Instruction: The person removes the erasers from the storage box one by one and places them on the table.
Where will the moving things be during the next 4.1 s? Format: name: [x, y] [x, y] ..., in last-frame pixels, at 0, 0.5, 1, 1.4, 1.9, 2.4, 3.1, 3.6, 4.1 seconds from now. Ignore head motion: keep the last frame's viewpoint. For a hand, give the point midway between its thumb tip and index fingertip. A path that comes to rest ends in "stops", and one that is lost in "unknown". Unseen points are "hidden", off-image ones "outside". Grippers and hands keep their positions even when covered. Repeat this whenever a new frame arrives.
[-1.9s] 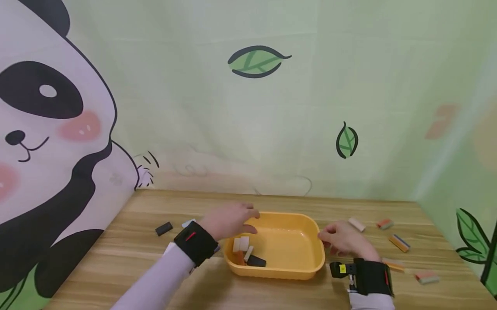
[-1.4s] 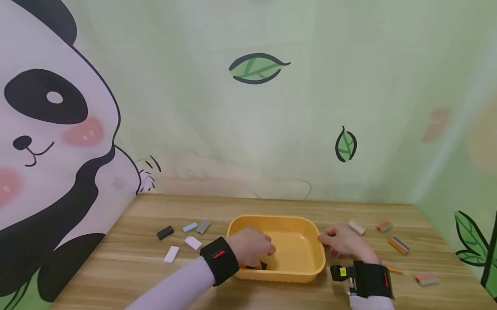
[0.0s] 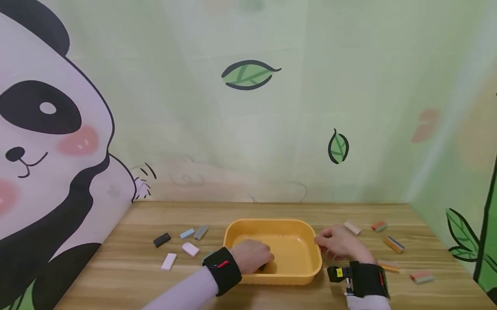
black eraser: [262, 267] [263, 267] [265, 259] [259, 246] [245, 248] [191, 239] [140, 262] [141, 268] [141, 268]
left hand: [259, 253] [259, 255] [260, 250] [257, 242] [248, 242] [199, 236] [150, 253] [148, 259] [150, 259]

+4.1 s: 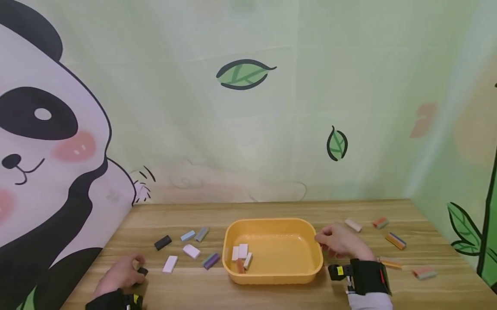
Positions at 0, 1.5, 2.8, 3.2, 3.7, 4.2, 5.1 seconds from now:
orange-red eraser: [241, 265] [241, 265] [241, 265] [245, 266] [246, 265] [248, 264] [235, 237]
left hand: [151, 261] [225, 237] [246, 253] [242, 254] [244, 258] [246, 256] [238, 231]

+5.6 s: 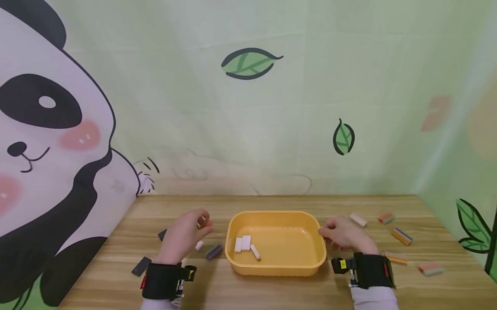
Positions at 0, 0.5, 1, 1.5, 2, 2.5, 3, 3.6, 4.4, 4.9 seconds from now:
orange-red eraser: [207, 224] [193, 232] [189, 250] [194, 262] [193, 262] stops
left hand: [213, 221] [197, 228] [197, 246] [201, 251] [203, 249] [199, 242] [205, 234] [241, 227] [256, 240] [255, 239]

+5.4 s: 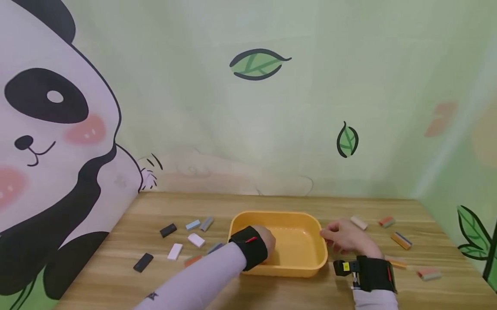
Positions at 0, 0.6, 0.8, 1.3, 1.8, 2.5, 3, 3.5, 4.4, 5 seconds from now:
left hand: [258, 243] [258, 243] [259, 239] [256, 228] [243, 213] [192, 220] [165, 230] [159, 235] [162, 235] [203, 209]

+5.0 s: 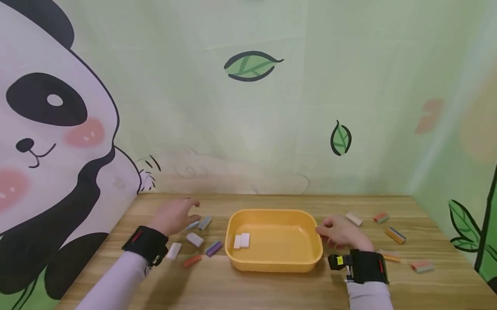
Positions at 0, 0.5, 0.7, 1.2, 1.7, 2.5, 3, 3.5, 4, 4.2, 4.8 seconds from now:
wide white eraser: [245, 240] [245, 240] [245, 240] [247, 244] [246, 234] [244, 218] [203, 219] [166, 251] [155, 275] stops
left hand: [201, 208] [244, 220] [247, 227] [244, 233] [246, 234] [243, 216] [210, 219] [176, 247] [166, 269] stops

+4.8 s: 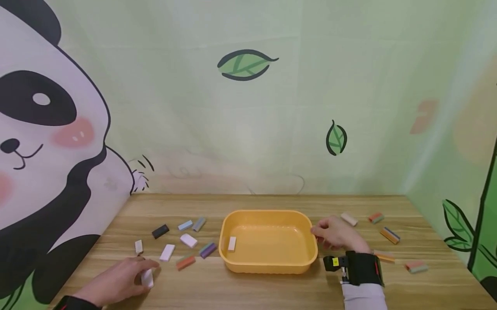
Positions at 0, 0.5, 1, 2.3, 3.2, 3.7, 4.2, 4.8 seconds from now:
narrow white eraser: [232, 244] [232, 244] [232, 244] hidden hidden [213, 209] [196, 224] [191, 257]
left hand: [161, 270] [181, 248] [221, 234] [234, 238] [238, 225] [221, 209] [202, 224] [197, 254]

